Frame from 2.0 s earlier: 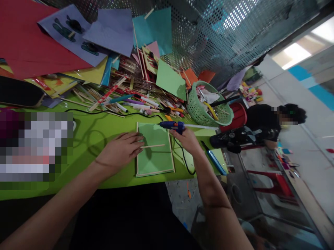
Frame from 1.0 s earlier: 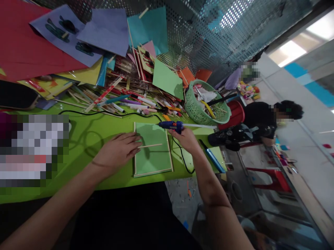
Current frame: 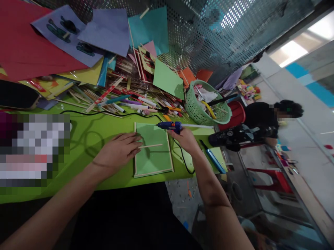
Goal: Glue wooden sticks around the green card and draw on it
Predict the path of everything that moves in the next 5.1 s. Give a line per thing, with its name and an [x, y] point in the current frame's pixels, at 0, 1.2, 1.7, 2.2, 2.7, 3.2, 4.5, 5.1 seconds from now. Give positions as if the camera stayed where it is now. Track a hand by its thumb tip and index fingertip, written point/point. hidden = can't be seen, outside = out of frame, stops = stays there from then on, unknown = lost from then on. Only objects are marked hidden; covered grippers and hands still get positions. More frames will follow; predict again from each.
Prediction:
blue hot glue gun: [172, 126] [180, 126] [176, 125] [181, 127] [180, 126] stops
right hand: [168, 129]/[170, 134] [174, 130]/[176, 134] [170, 130]/[173, 134] [176, 130]/[178, 135] [175, 130]/[179, 135] [171, 130]/[174, 132] [174, 130]/[179, 136] [172, 130]/[177, 134]

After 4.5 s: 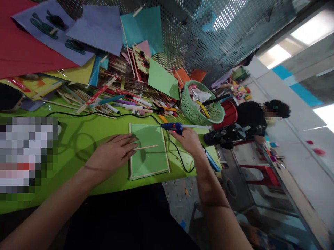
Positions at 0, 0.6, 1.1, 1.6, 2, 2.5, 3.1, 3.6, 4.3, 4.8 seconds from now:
blue hot glue gun: [174, 127] [173, 127] [183, 124] [195, 134] [187, 134] stops
green card with stick border: [148, 151] [148, 151] [148, 151] [148, 151] [130, 167] [123, 165] [122, 160] [132, 148] [142, 152] [145, 143]
thin wooden stick: [146, 147] [146, 147] [144, 146] [138, 143] [135, 138] [150, 131] [173, 135] [171, 140] [169, 142] [150, 161]
left hand: [134, 150]/[138, 145] [134, 150]/[138, 146] [134, 149]/[137, 146] [128, 143]/[132, 140] [124, 140]/[128, 137] [137, 132]/[135, 133] [118, 185]/[124, 173] [104, 166]/[120, 166] [110, 153]/[123, 154] [118, 156]/[127, 147]
right hand: [170, 131]/[175, 136] [168, 130]/[173, 135] [177, 127]/[176, 133] [194, 132]/[190, 136] [193, 145]/[196, 151] [171, 142]/[169, 133] [183, 143]/[181, 144] [179, 148]/[177, 149] [178, 149]/[175, 149] [167, 162]/[162, 163]

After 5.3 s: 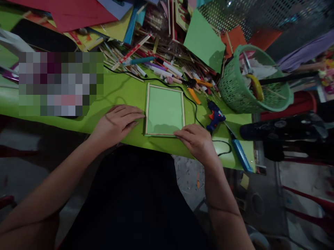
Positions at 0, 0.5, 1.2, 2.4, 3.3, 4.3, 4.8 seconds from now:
left hand: [137, 121]/[145, 118] [138, 125]/[147, 121] [143, 130]/[152, 127] [150, 142]/[160, 135] [137, 133]/[147, 125] [135, 116]/[142, 107] [151, 90]/[155, 86]
right hand: [180, 134]/[174, 135] [179, 135]/[173, 135] [193, 134]/[188, 132] [184, 143]/[179, 134] [169, 146]/[164, 135] [157, 145]/[154, 135] [182, 124]/[176, 118]

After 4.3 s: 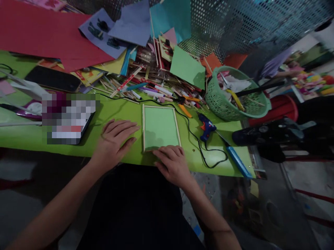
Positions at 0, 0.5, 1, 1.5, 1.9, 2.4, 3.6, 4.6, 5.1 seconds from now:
thin wooden stick: [161, 150] [161, 150] [164, 153] [165, 153] [168, 151] [178, 136] [183, 133] stops
left hand: [134, 137]/[140, 128] [147, 110]/[150, 106] [146, 108]/[145, 108] [144, 108]/[144, 109] [143, 108]/[143, 109] [131, 122]/[138, 113] [135, 126]/[141, 116] stops
right hand: [156, 161]/[152, 151] [177, 139]/[171, 134] [163, 118]/[162, 119] [162, 118]/[161, 118] [169, 116]/[169, 120] [199, 141]/[200, 138] [183, 134]/[183, 123] [184, 134]/[184, 122] [161, 122]/[157, 112]

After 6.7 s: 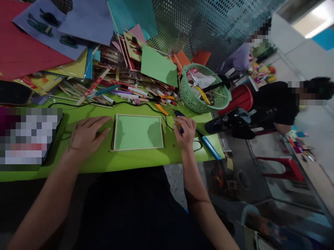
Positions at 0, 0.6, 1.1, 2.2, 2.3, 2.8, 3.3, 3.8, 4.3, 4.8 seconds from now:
left hand: [108, 127]/[109, 118] [106, 123]/[103, 118] [103, 122]/[104, 119] [102, 121]/[105, 120] [102, 121]/[106, 119] [106, 131]/[113, 124] [112, 141]/[117, 124] [112, 141]/[121, 128] [113, 138]/[121, 130] [109, 125]/[114, 116]
right hand: [175, 125]/[172, 120] [179, 124]/[176, 119] [179, 125]/[177, 121] [178, 124]/[177, 120] [178, 124]/[176, 120] [164, 132]/[162, 124] [162, 133]/[161, 125] [168, 133]/[166, 127] [176, 136]/[172, 130] [174, 137]/[173, 132]

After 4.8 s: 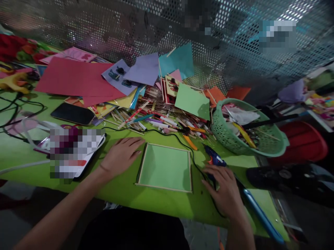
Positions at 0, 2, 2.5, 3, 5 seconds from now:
right hand: [203, 178]/[203, 172] [221, 170]/[220, 166] [222, 169]/[220, 165] [222, 169]/[220, 166] [225, 165]/[221, 163]

